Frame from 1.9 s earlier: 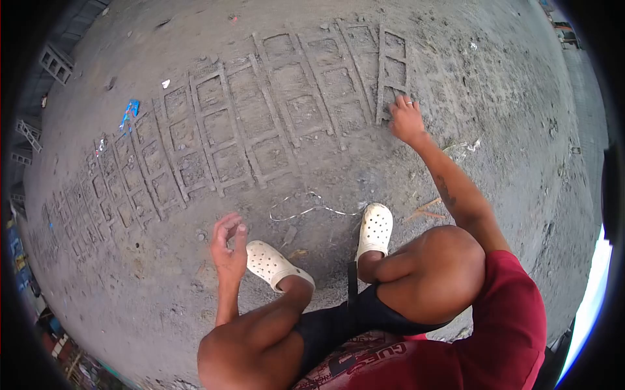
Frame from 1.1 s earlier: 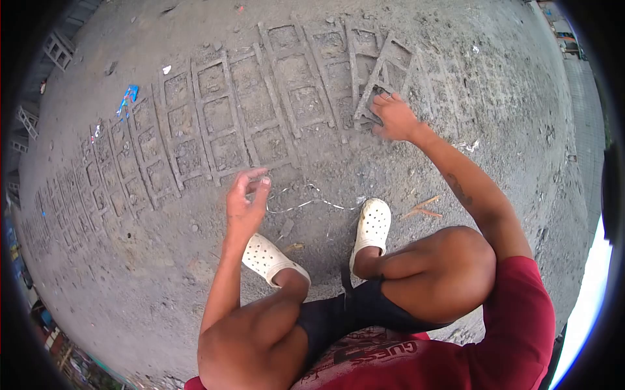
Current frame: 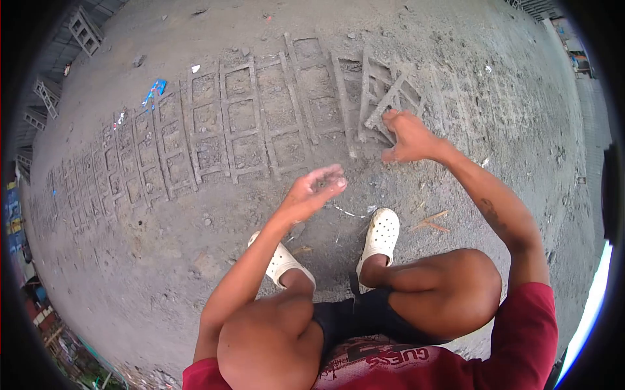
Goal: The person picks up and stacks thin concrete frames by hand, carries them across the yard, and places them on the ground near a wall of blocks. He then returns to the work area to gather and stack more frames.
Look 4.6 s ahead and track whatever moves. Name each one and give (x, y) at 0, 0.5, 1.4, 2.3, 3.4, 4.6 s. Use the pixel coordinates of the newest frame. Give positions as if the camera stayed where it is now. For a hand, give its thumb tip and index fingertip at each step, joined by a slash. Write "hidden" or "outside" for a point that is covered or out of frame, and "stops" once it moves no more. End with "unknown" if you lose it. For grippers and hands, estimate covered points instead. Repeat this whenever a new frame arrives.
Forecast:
bunch of thin gray ladder-shaped frames: (393, 109) (228, 191) (159, 261) (152, 258) (158, 255) (160, 256)
bunch of thin gray ladder-shaped frames: hidden hidden (291, 94) (285, 113) (226, 130) (265, 129)
left hand: (344, 183)/(339, 171) (146, 146)/(190, 126) (123, 291)/(133, 302) (121, 285)/(131, 295) stops
right hand: (391, 152)/(394, 134) (230, 164)/(258, 121) (307, 145)/(308, 130) (287, 178)/(283, 164) (240, 175)/(236, 166) (298, 176)/(293, 167)

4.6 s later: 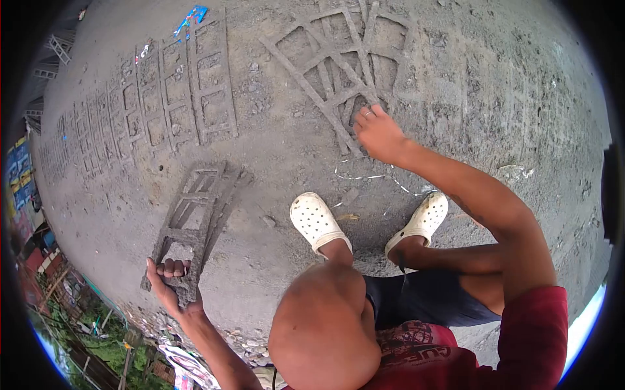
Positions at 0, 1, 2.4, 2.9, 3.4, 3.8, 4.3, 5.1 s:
bunch of thin gray ladder-shaped frames: (192, 224) (55, 98) hidden hidden hidden hidden hidden hidden
bunch of thin gray ladder-shaped frames: (337, 78) (361, 21) hidden hidden hidden hidden hidden hidden
left hand: (145, 262)/(160, 275) (154, 209)/(178, 227) unknown

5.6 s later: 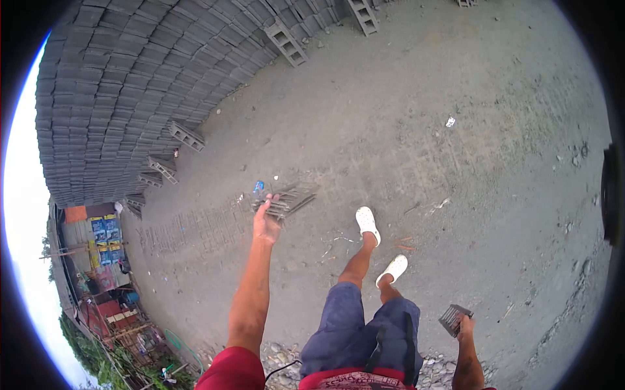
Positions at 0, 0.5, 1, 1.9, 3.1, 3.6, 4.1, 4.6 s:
bunch of thin gray ladder-shaped frames: (288, 202) (296, 165) (310, 68) (324, 18) (324, 27) stops
bunch of thin gray ladder-shaped frames: (455, 320) (471, 233) (415, 62) (349, 9) (338, 20) stops
left hand: (267, 202)/(272, 194) (277, 133)/(280, 134) (291, 36)/(292, 37) (305, 4)/(315, 7) (276, 100)/(278, 111) (200, 336)/(207, 328) outside outside/(260, 389)
right hand: (460, 314)/(459, 316) (489, 216)/(487, 222) (419, 22)/(408, 28) outside/(335, 3) (444, 64)/(447, 69) (427, 160)/(432, 160) (254, 279)/(260, 275) (268, 323)/(273, 322)

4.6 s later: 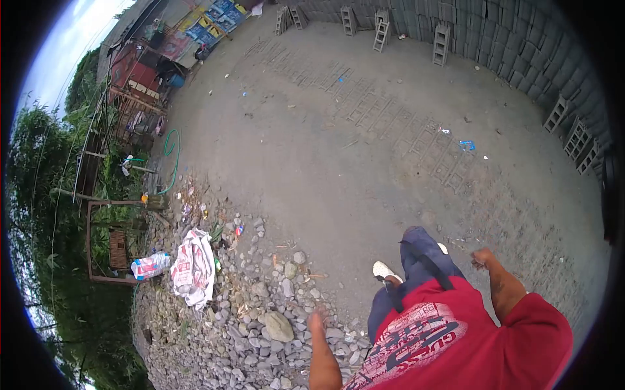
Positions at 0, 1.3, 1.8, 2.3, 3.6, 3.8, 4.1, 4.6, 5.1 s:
bunch of thin gray ladder-shaped frames: hidden (455, 172) (454, 160) (452, 158) (410, 138) (394, 141) (378, 142) stops
bunch of thin gray ladder-shaped frames: hidden hidden hidden hidden (409, 117) (409, 117) (409, 117) (418, 131) (406, 126)
left hand: (317, 309)/(320, 308) (380, 167)/(378, 174) (388, 153)/(388, 161) (387, 149)/(389, 157) (379, 134)/(382, 140) (382, 140)/(384, 146) (377, 143)/(376, 148) stops
right hand: (471, 255)/(472, 259) (450, 172)/(451, 176) (439, 165)/(442, 170) (436, 165)/(439, 170) (406, 143)/(404, 145) (388, 144)/(387, 146) (385, 136)/(387, 138) (412, 141)/(415, 145) (396, 139)/(400, 144)

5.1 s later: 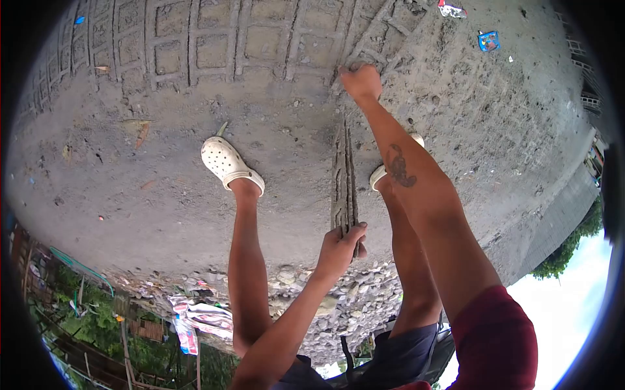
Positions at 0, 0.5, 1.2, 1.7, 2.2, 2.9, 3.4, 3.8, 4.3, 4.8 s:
bunch of thin gray ladder-shaped frames: (344, 183) (324, 183) (288, 183) (289, 182) (278, 193) (293, 185) (317, 188) (322, 234) (230, 388) (127, 200)
bunch of thin gray ladder-shaped frames: (383, 39) (366, 21) (321, 26) (317, 25) (276, 22) (276, 32) (267, 43) (417, 89) outside hidden
left hand: (364, 225)/(364, 235) (348, 221)/(352, 234) (326, 221)/(327, 243) (326, 218)/(335, 236) (319, 222)/(326, 238) (330, 222)/(338, 243) (355, 212)/(359, 231) (343, 258)/(348, 262) outside/(299, 387) (161, 229)/(160, 213)
right hand: (342, 69)/(355, 76) (330, 63)/(349, 70) (280, 54)/(293, 68) (278, 53)/(284, 61) (226, 56)/(258, 58) (231, 64)/(239, 66) (228, 100)/(241, 103) (422, 88)/(388, 82) (447, 342)/(409, 322) outside/(302, 383)

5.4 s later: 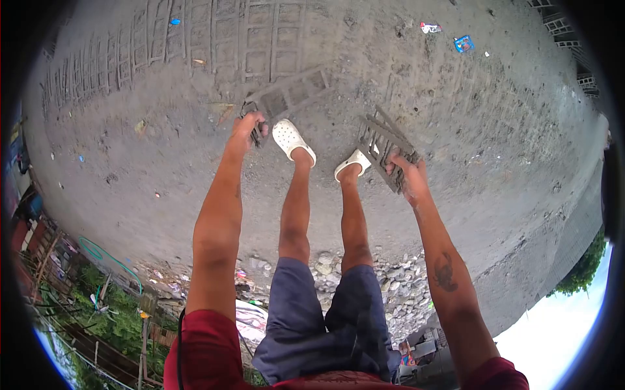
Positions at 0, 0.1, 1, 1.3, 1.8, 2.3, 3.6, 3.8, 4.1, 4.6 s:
bunch of thin gray ladder-shaped frames: (278, 100) (283, 101) (329, 130) (404, 158) hidden hidden (554, 250) (537, 287) (557, 265) (539, 336)
bunch of thin gray ladder-shaped frames: (387, 148) (392, 155) (413, 126) (438, 170) (510, 275) (476, 347) (465, 359) (514, 286) (500, 292) (456, 343)
left hand: (261, 114)/(261, 119) (263, 115)/(264, 119) (343, 148)/(337, 137) (423, 193)/(414, 172) unknown
right hand: (394, 157)/(393, 154) (399, 162)/(399, 161) (425, 139)/(417, 134) (444, 189)/(429, 169) (520, 274)/(508, 273) (487, 349)/(483, 343) (474, 347)/(470, 348) (497, 300)/(496, 300) (494, 301)/(492, 299) (463, 342)/(461, 341)

